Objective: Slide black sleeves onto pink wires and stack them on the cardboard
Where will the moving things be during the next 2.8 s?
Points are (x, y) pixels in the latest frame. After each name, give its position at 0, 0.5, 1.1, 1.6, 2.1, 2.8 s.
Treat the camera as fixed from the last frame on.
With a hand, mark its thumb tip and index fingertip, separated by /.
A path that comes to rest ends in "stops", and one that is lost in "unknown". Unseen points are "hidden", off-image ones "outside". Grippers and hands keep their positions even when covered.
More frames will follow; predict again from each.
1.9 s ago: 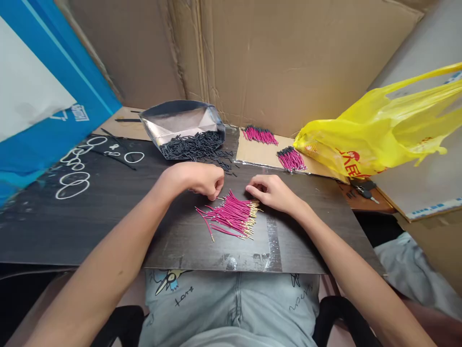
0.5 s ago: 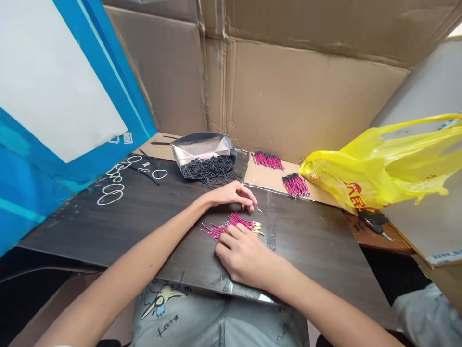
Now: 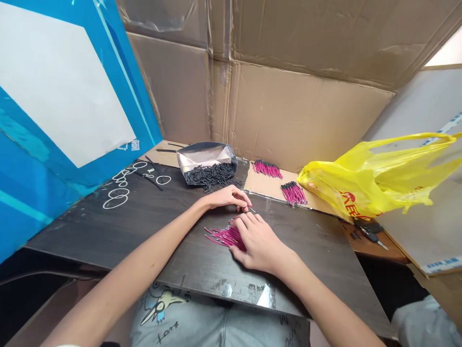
pile of pink wires with gold terminals: (229, 236) (241, 222) (235, 221) (236, 221) (239, 225) (239, 227)
left hand: (249, 208)/(252, 209) (250, 206)/(254, 206) (250, 211)/(251, 212) (249, 216)/(248, 217) (246, 225)/(250, 220) (249, 225)/(248, 221)
right hand: (231, 247)/(234, 231) (244, 234)/(252, 211) (247, 230)/(245, 218) (248, 228)/(248, 216) (253, 227)/(256, 219) (255, 218)/(256, 221)

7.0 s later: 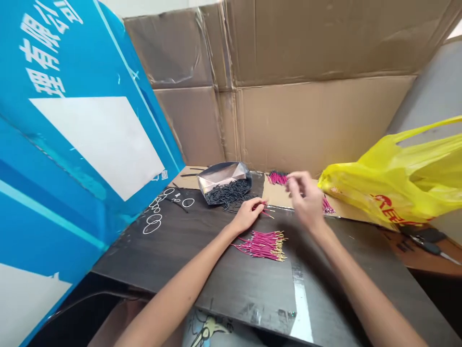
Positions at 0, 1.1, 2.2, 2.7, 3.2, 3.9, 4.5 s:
small bunch of pink wires: (266, 208) (274, 215) (271, 216) (271, 215) (271, 216) (266, 226) (260, 224)
left hand: (264, 205)/(268, 206) (271, 214)/(277, 210) (270, 212)/(274, 217) (272, 211)/(270, 218) (272, 212)/(272, 219) (269, 208)/(267, 215) (240, 190)/(242, 195)

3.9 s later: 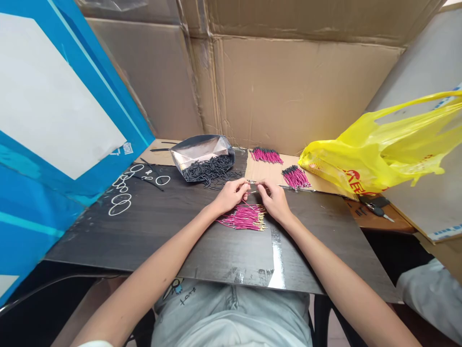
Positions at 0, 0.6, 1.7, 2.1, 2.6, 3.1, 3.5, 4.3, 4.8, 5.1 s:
small bunch of black sleeves: hidden (220, 165) (242, 180) (247, 182) stops
left hand: (251, 186)/(248, 193) (221, 168)/(224, 174) (240, 177)/(242, 184) (245, 183)/(245, 189) (247, 188)/(246, 195) stops
right hand: (259, 186)/(255, 187) (254, 192)/(250, 190) (246, 193)/(246, 193) (250, 190)/(250, 193) (252, 193)/(253, 195) (254, 186)/(255, 187) (254, 186)/(254, 186) (254, 188)/(253, 185) stops

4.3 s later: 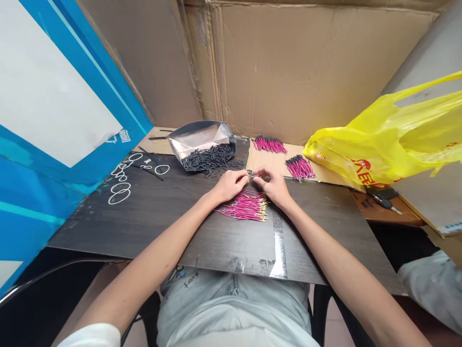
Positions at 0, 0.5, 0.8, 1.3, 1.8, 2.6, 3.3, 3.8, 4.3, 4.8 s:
left hand: (248, 178)/(245, 187) (248, 179)/(247, 186) (248, 179)/(247, 186) (242, 177)/(242, 184) (244, 177)/(243, 183) (246, 181)/(245, 187) (246, 180)/(245, 186) (246, 180)/(245, 187) (246, 181)/(247, 186) (240, 170)/(243, 175)
right hand: (255, 179)/(254, 175) (254, 179)/(252, 175) (254, 180)/(251, 176) (255, 186)/(255, 186) (259, 189)/(260, 184) (260, 176)/(255, 177) (258, 178)/(254, 179) (255, 179)/(251, 178) (257, 179)/(251, 174) (248, 182)/(245, 178)

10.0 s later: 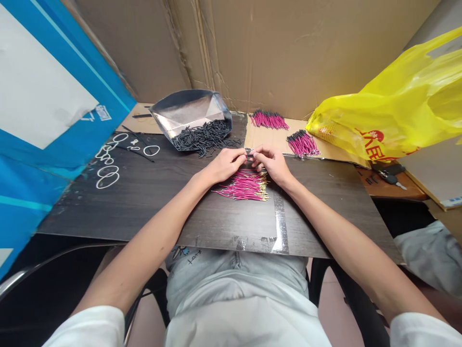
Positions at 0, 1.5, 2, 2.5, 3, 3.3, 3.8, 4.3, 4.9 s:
small bunch of black sleeves: (250, 155) (251, 152) (252, 152) (252, 152) (250, 150) (250, 149) (257, 150) (257, 150) (259, 143)
left hand: (246, 156)/(243, 166) (247, 156)/(243, 164) (250, 158)/(244, 166) (250, 157)/(244, 165) (251, 155)/(245, 164) (252, 155)/(246, 165) (250, 154)/(249, 162) (252, 158)/(250, 163) (254, 155)/(253, 162)
right hand: (252, 155)/(251, 156) (254, 155)/(251, 152) (254, 155)/(250, 154) (254, 154)/(249, 152) (251, 153)/(249, 152) (249, 152)/(250, 155) (256, 146)/(258, 150) (256, 147)/(258, 148) (252, 149)/(256, 157)

